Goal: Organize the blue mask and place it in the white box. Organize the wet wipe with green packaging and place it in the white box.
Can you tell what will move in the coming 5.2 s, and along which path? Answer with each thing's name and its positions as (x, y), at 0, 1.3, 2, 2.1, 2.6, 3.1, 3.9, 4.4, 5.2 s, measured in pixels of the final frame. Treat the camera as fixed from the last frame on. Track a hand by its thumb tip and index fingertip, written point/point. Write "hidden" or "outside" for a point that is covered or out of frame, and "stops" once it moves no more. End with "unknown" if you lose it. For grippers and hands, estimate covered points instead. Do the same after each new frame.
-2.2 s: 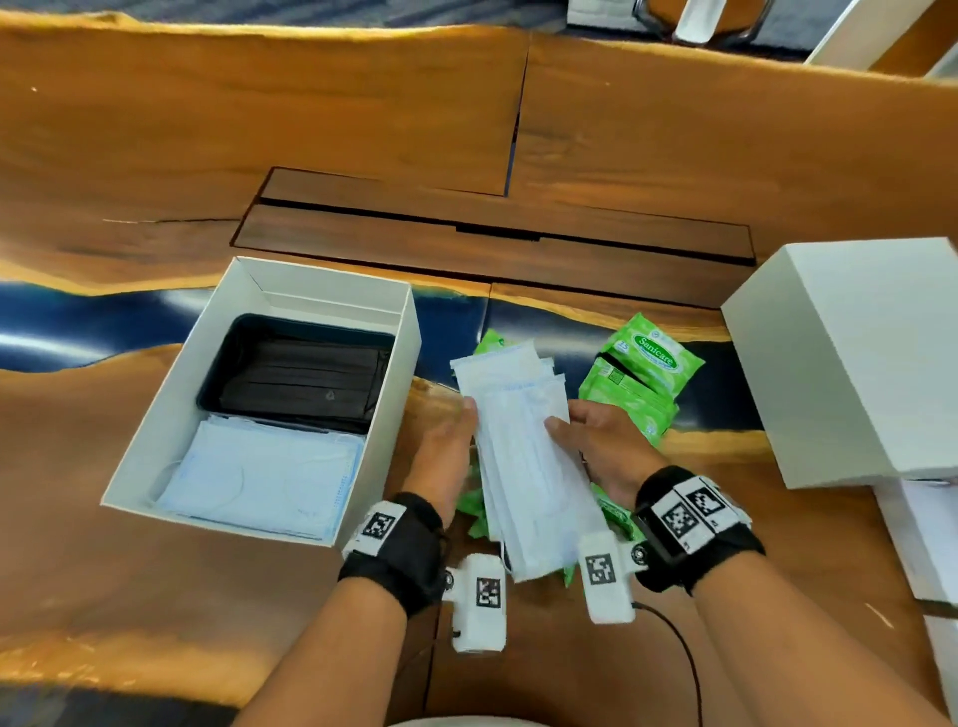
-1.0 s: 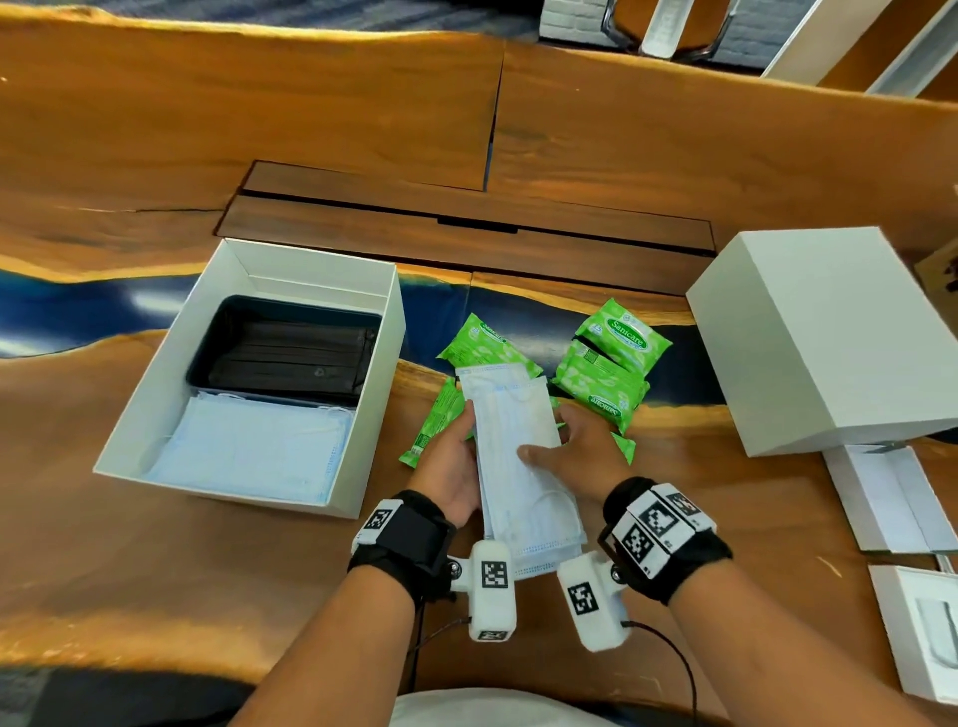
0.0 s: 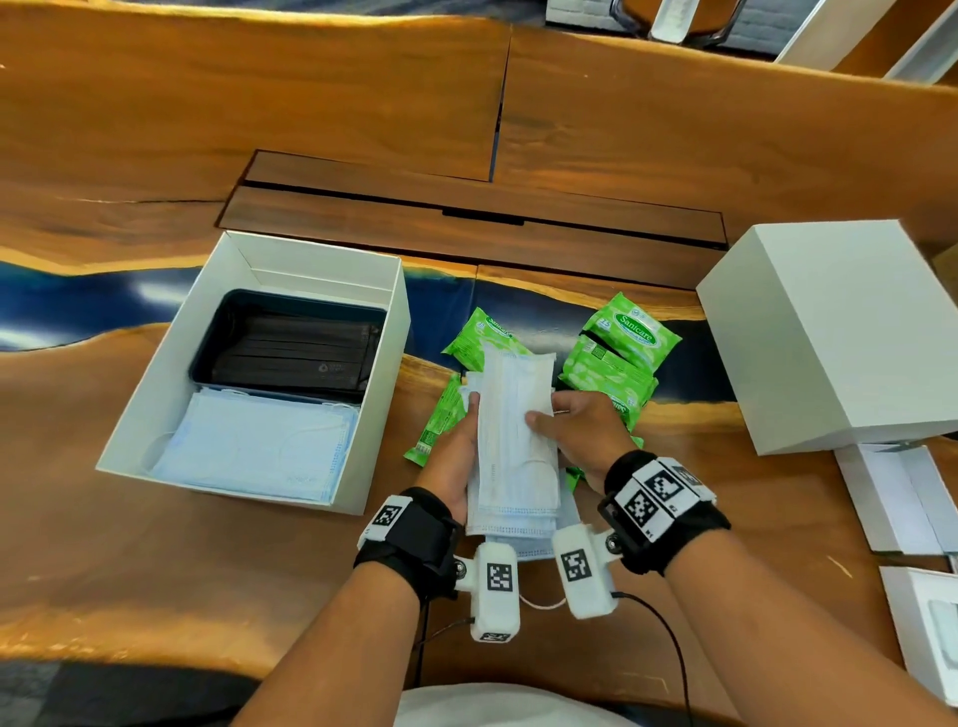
stack of blue face masks: (515, 447) (506, 426) (410, 398) (357, 400) (265, 448) (259, 446) (253, 429) stops
green wet wipe pack: (550, 437) (550, 437) (550, 437) (550, 437) (550, 437) (550, 437) (550, 437) (595, 441) (602, 419)
left hand: (495, 398)/(522, 412) (512, 393)/(513, 388) (348, 362)/(319, 321) (286, 367)/(265, 320) (170, 425)/(191, 376) (214, 452)/(230, 428) (418, 395)/(427, 391) (561, 449)/(567, 409) (574, 446)/(586, 379)
right hand: (526, 417)/(521, 411) (549, 405)/(550, 395) (451, 403)/(456, 370) (417, 402)/(413, 367) (324, 414)/(307, 409) (297, 478)/(291, 471) (416, 422)/(428, 412) (601, 462)/(606, 423) (601, 446)/(600, 406)

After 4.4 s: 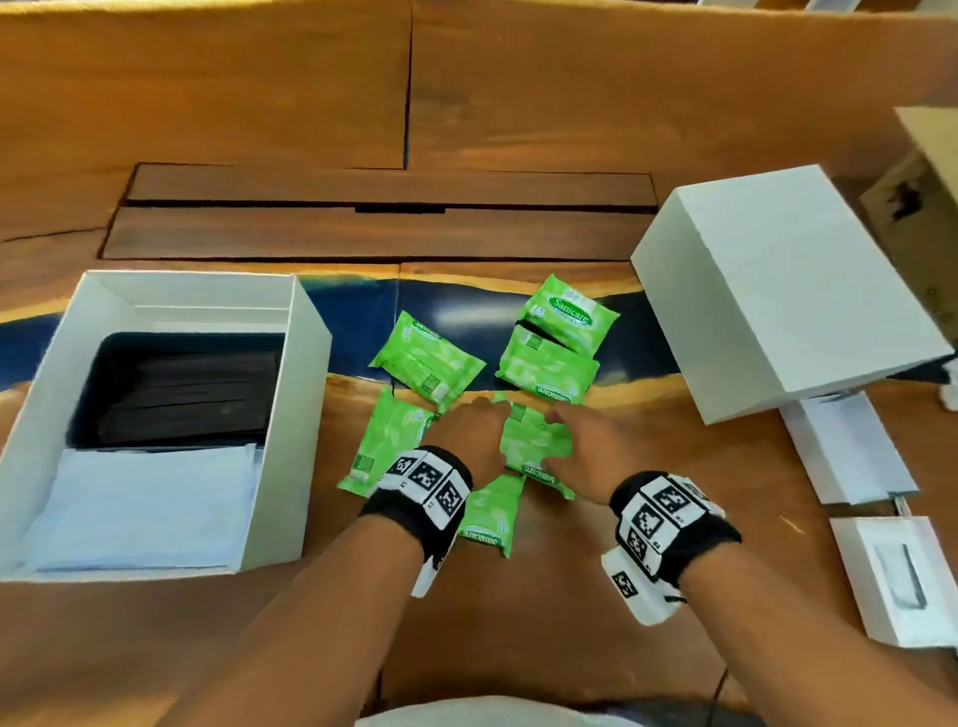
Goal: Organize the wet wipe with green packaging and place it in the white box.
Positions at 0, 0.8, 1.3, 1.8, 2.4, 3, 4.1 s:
green wet wipe pack: (534, 442) (538, 418) (423, 346) (230, 297) (250, 295) (267, 305) (248, 312)
left hand: (501, 456)/(505, 410) (513, 451)/(520, 377) (406, 354)/(414, 335) (208, 297)/(217, 267) (200, 294)/(221, 271) (249, 299)/(208, 302) (246, 267)/(221, 247)
right hand: (543, 463)/(546, 419) (539, 449)/(536, 405) (413, 355)/(412, 343) (270, 294)/(284, 287) (292, 298)/(301, 253) (287, 311)/(304, 312) (395, 361)/(405, 358)

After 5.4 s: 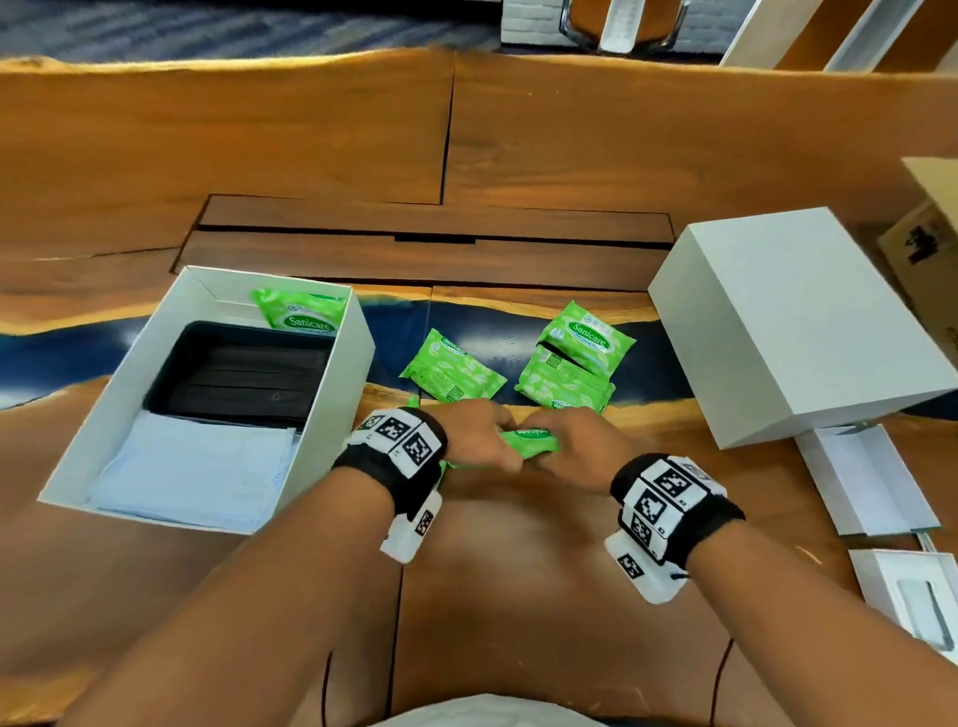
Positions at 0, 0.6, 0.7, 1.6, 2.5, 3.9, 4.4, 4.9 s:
green wet wipe pack: (525, 442) (361, 316) (332, 305) (312, 310) (317, 311) (297, 305) stops
green wet wipe pack: (564, 384) (564, 384) (564, 384) (564, 384) (564, 384) (564, 384) (546, 376) (556, 393)
left hand: (517, 469)/(517, 441) (327, 295)/(340, 283) (300, 292)/(308, 276) (266, 318)/(281, 299) (316, 313)/(285, 312) (339, 298)/(339, 291) (540, 407)/(537, 351) (536, 402)/(563, 353)
right hand: (524, 462)/(511, 435) (395, 308)/(392, 310) (365, 294)/(359, 294) (339, 326)/(345, 280) (332, 347)/(351, 269) (384, 372)/(414, 348) (525, 410)/(542, 368) (562, 425)/(570, 364)

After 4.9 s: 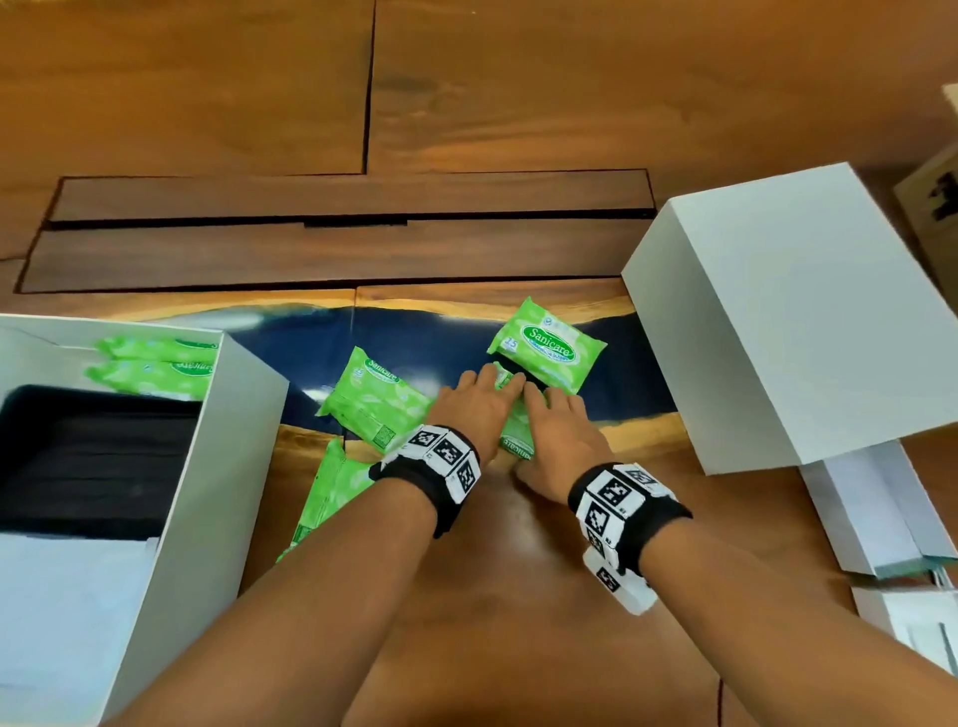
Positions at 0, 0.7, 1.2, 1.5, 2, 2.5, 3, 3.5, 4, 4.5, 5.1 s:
green wet wipe pack: (513, 415) (406, 378) (59, 348) outside outside (27, 341) (2, 343) stops
green wet wipe pack: (548, 343) (548, 343) (548, 343) (548, 343) (548, 343) (548, 343) hidden hidden hidden (527, 334) (542, 363)
left hand: (487, 434)/(518, 370) (396, 384)/(378, 358) (68, 351)/(53, 312) outside outside (51, 354)/(67, 300) (30, 340)/(18, 293) (78, 341)/(78, 314) (72, 280)/(81, 284) (456, 376)/(466, 338) (524, 370)/(533, 307)
right hand: (518, 464)/(526, 385) (433, 387)/(423, 364) (137, 345)/(137, 322) (47, 334)/(33, 307) (43, 331)/(30, 327) (114, 364)/(75, 275) (89, 315)/(119, 276) (123, 303)/(139, 314) (268, 305)/(271, 300) (508, 382)/(515, 346) (538, 415)/(566, 362)

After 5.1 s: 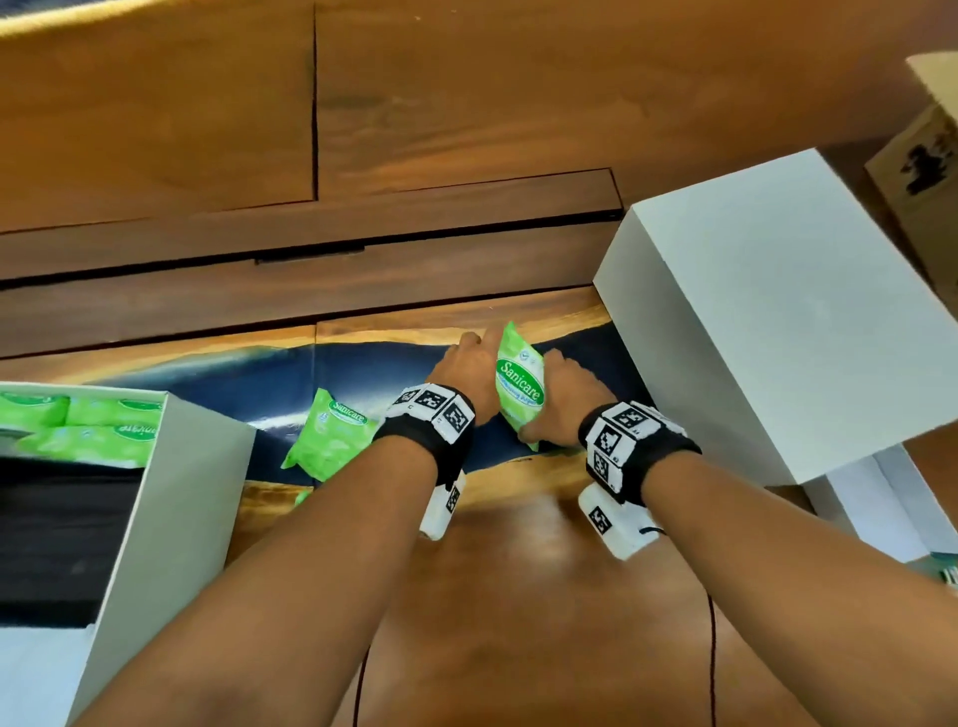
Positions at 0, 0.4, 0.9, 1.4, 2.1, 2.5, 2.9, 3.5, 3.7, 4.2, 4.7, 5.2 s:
green wet wipe pack: (519, 382) (437, 361) (14, 357) outside outside outside outside (15, 423) (23, 428) outside stops
green wet wipe pack: (332, 436) (332, 436) (332, 436) (332, 436) (332, 436) (332, 436) (332, 436) (332, 436) (332, 436) (332, 436) (338, 454) (379, 453)
left hand: (498, 395)/(503, 327) (398, 375)/(400, 333) outside outside outside outside outside (17, 474)/outside (23, 482)/outside (42, 436)/(49, 380) (323, 513)/(319, 451) (352, 484)/(347, 409)
right hand: (518, 443)/(542, 382) (415, 383)/(425, 372) outside outside outside outside outside (8, 442)/(17, 438) (67, 520)/(33, 429) (64, 422)/(101, 405) (376, 492)/(355, 454) (415, 490)/(373, 428)

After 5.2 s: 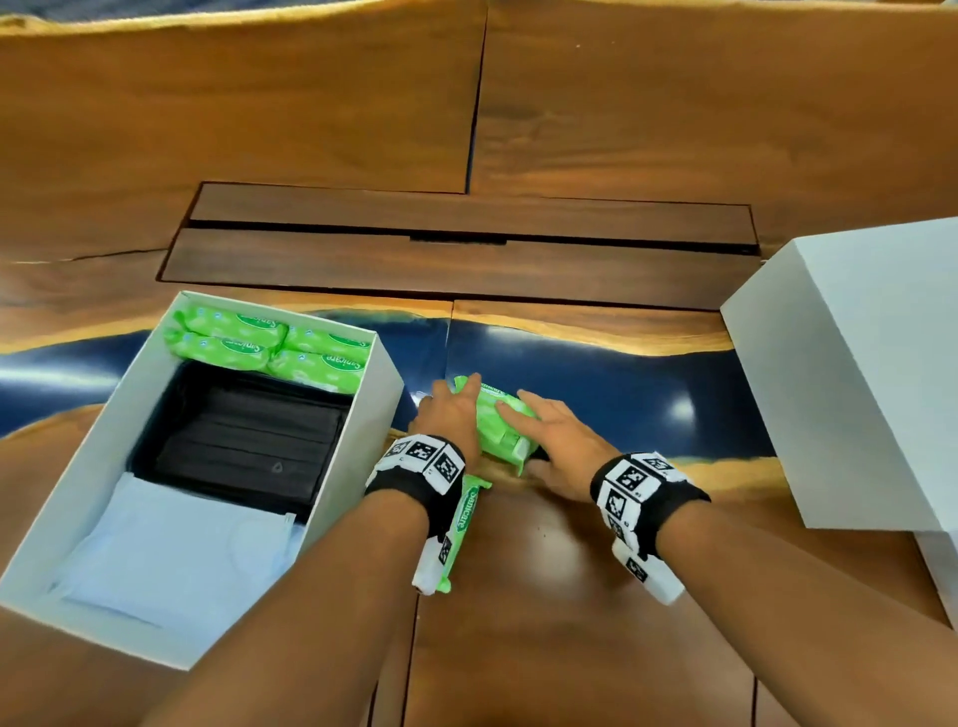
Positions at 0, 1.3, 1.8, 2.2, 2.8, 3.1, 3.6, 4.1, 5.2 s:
green wet wipe pack: (500, 424) (299, 349) (295, 361) (307, 346) (310, 340) (295, 346) (297, 355) stops
green wet wipe pack: (461, 525) (461, 525) (461, 525) (461, 525) (461, 525) (461, 525) (461, 525) (442, 546) (509, 415)
left hand: (471, 447)/(475, 380) (291, 369)/(247, 334) (292, 407)/(284, 318) (308, 377)/(301, 292) (338, 374)/(317, 282) (330, 392)/(313, 260) (299, 372)/(315, 273) (428, 486)/(442, 462) (499, 447)/(486, 406)
right hand: (527, 465)/(499, 401) (325, 313)/(330, 307) (311, 334)/(321, 308) (338, 301)/(341, 304) (344, 381)/(355, 284) (313, 400)/(344, 272) (422, 463)/(455, 387) (472, 531)/(446, 472) (503, 441)/(508, 416)

